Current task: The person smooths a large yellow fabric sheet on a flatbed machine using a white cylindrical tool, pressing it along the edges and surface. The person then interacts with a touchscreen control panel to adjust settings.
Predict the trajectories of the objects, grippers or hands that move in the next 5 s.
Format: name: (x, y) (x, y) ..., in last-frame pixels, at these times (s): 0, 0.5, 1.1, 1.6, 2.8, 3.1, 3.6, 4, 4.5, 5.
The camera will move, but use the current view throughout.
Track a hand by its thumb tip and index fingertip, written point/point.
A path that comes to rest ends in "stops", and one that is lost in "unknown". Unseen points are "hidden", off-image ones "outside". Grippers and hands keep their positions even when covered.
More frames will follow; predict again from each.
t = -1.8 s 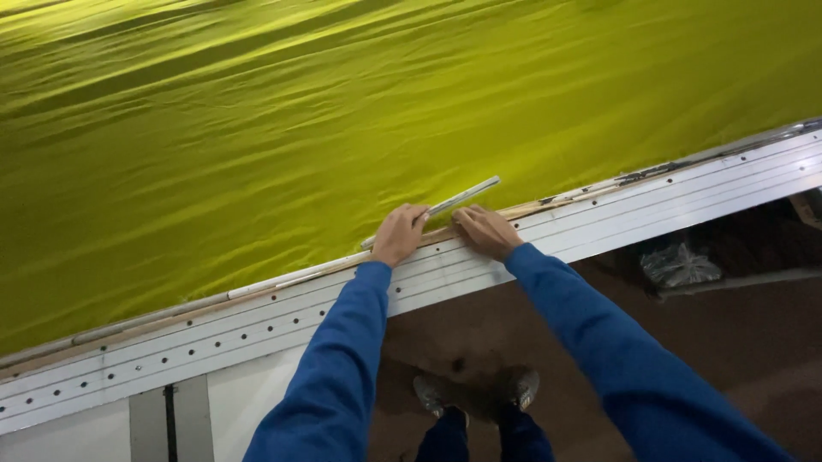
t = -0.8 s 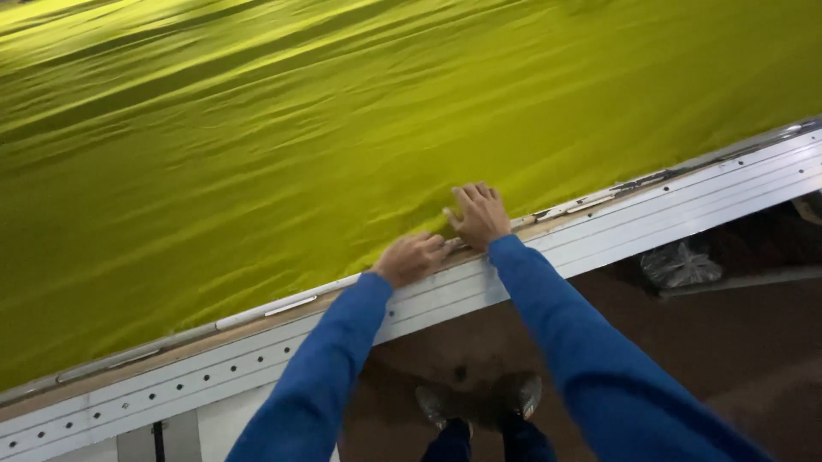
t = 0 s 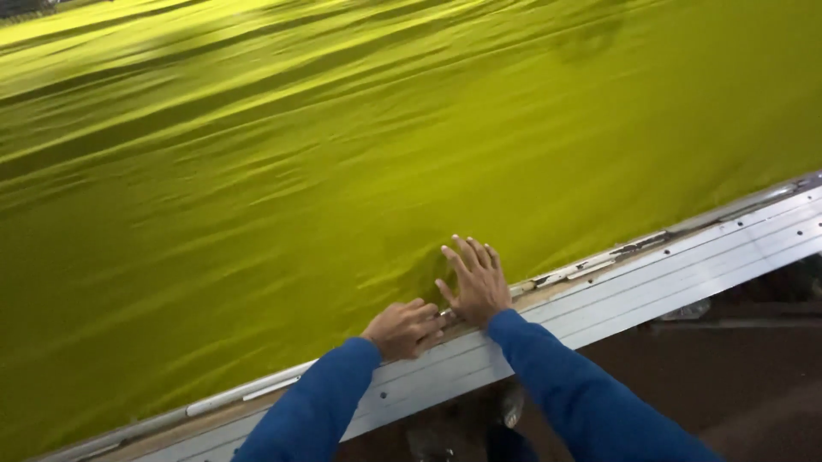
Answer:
white cylindrical clamp strip: (448, 314) (452, 320) (456, 318) (442, 333) hidden hidden hidden hidden hidden hidden
left hand: (442, 340)/(441, 328) (444, 341)/(437, 327) (440, 338)/(440, 322) (535, 310)/(535, 278) outside outside outside outside outside outside
right hand: (438, 285)/(443, 250) (424, 261)/(428, 264) (442, 255)/(452, 272) (593, 309)/(597, 286) outside outside outside outside outside outside

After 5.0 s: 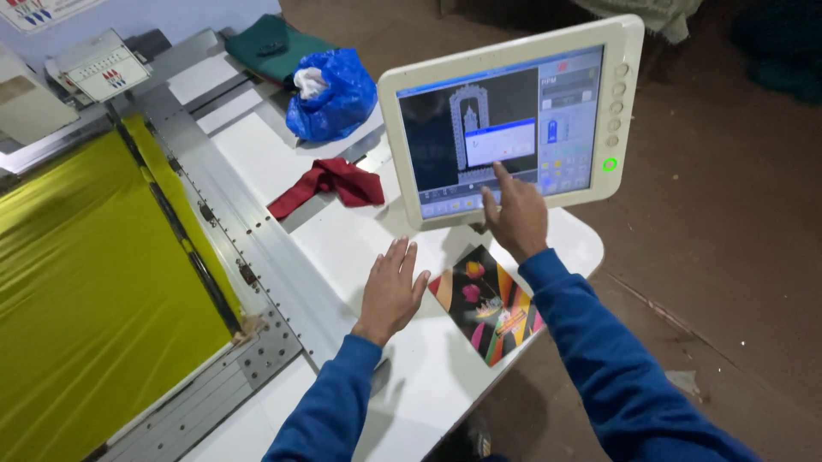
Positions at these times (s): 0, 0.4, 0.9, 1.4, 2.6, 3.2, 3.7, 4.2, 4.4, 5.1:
left hand: (429, 269)/(415, 244) (447, 253)/(433, 229) (454, 253)/(443, 227) (449, 249)/(434, 224) (465, 251)/(453, 223) (468, 253)/(455, 225) (495, 246)/(481, 214) (511, 255)/(495, 222) (525, 280)/(508, 245) (539, 253)/(514, 215)
right hand: (484, 190)/(494, 163) (510, 173)/(523, 153) (513, 189)/(526, 169) (512, 207)/(522, 186) (518, 215)/(525, 195) (518, 217)/(521, 205) (586, 122)/(610, 90) (598, 106)/(619, 72) (601, 101)/(623, 64) (606, 102)/(619, 63)

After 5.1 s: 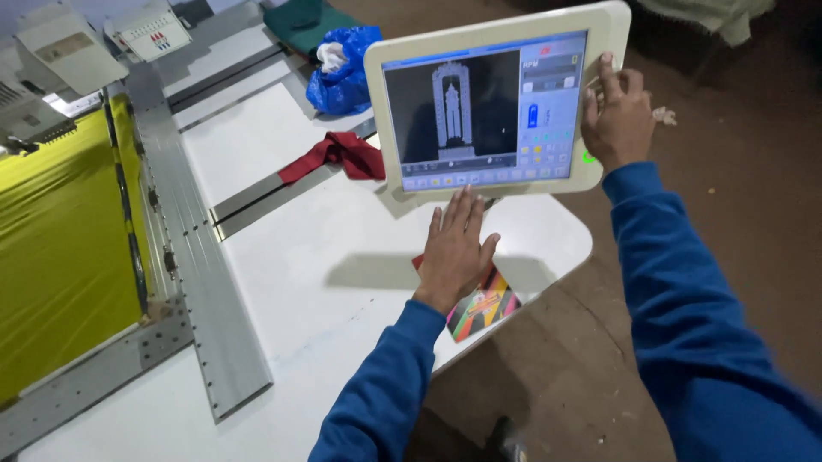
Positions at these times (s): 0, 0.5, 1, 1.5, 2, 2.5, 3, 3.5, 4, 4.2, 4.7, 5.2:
left hand: (498, 233)/(482, 196) (502, 226)/(483, 190) (499, 222)/(479, 188) stops
right hand: (590, 93)/(605, 54) (602, 108)/(605, 56) stops

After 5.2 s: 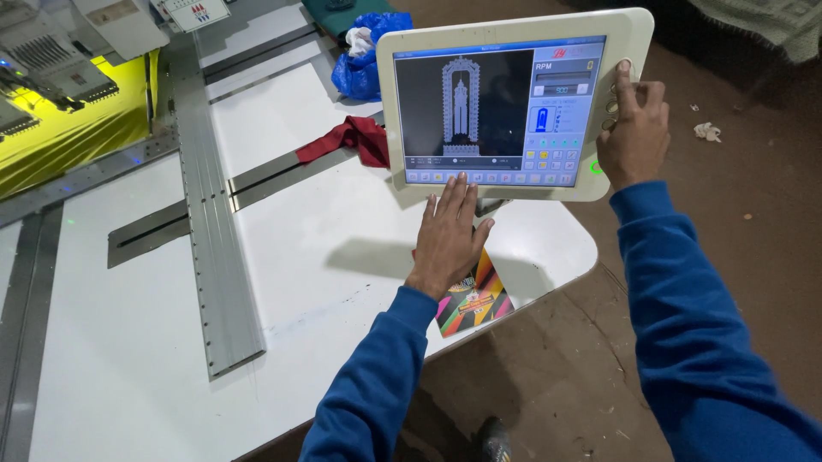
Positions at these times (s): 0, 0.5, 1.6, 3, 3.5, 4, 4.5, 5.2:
left hand: (492, 219)/(475, 183) (491, 220)/(474, 183) (489, 221)/(470, 185) (495, 228)/(480, 191) (491, 228)/(479, 191) (615, 243)/(611, 196) (747, 167)/(722, 134) outside
right hand: (614, 122)/(626, 64) (615, 122)/(626, 63) (616, 122)/(626, 62) (617, 124)/(625, 68) (585, 153)/(601, 118) (694, 243)/(725, 220) outside outside

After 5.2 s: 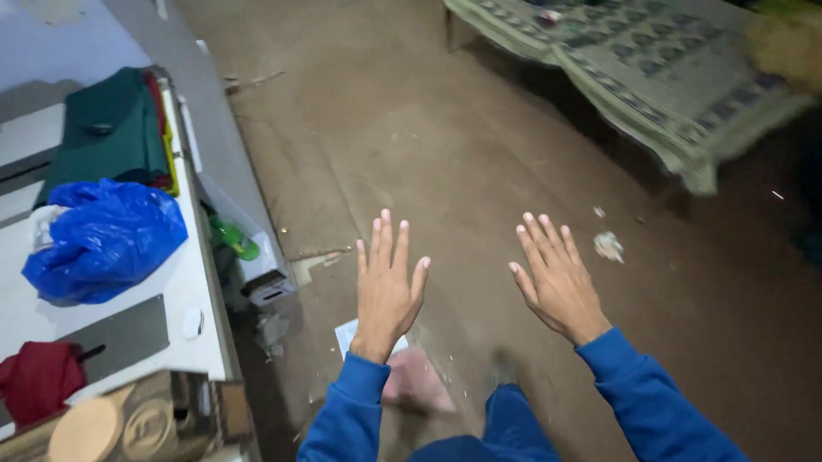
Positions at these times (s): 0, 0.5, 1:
left hand: (429, 262)/(406, 224) (365, 78)/(342, 69) outside
right hand: (509, 266)/(518, 228) (422, 66)/(420, 44) outside

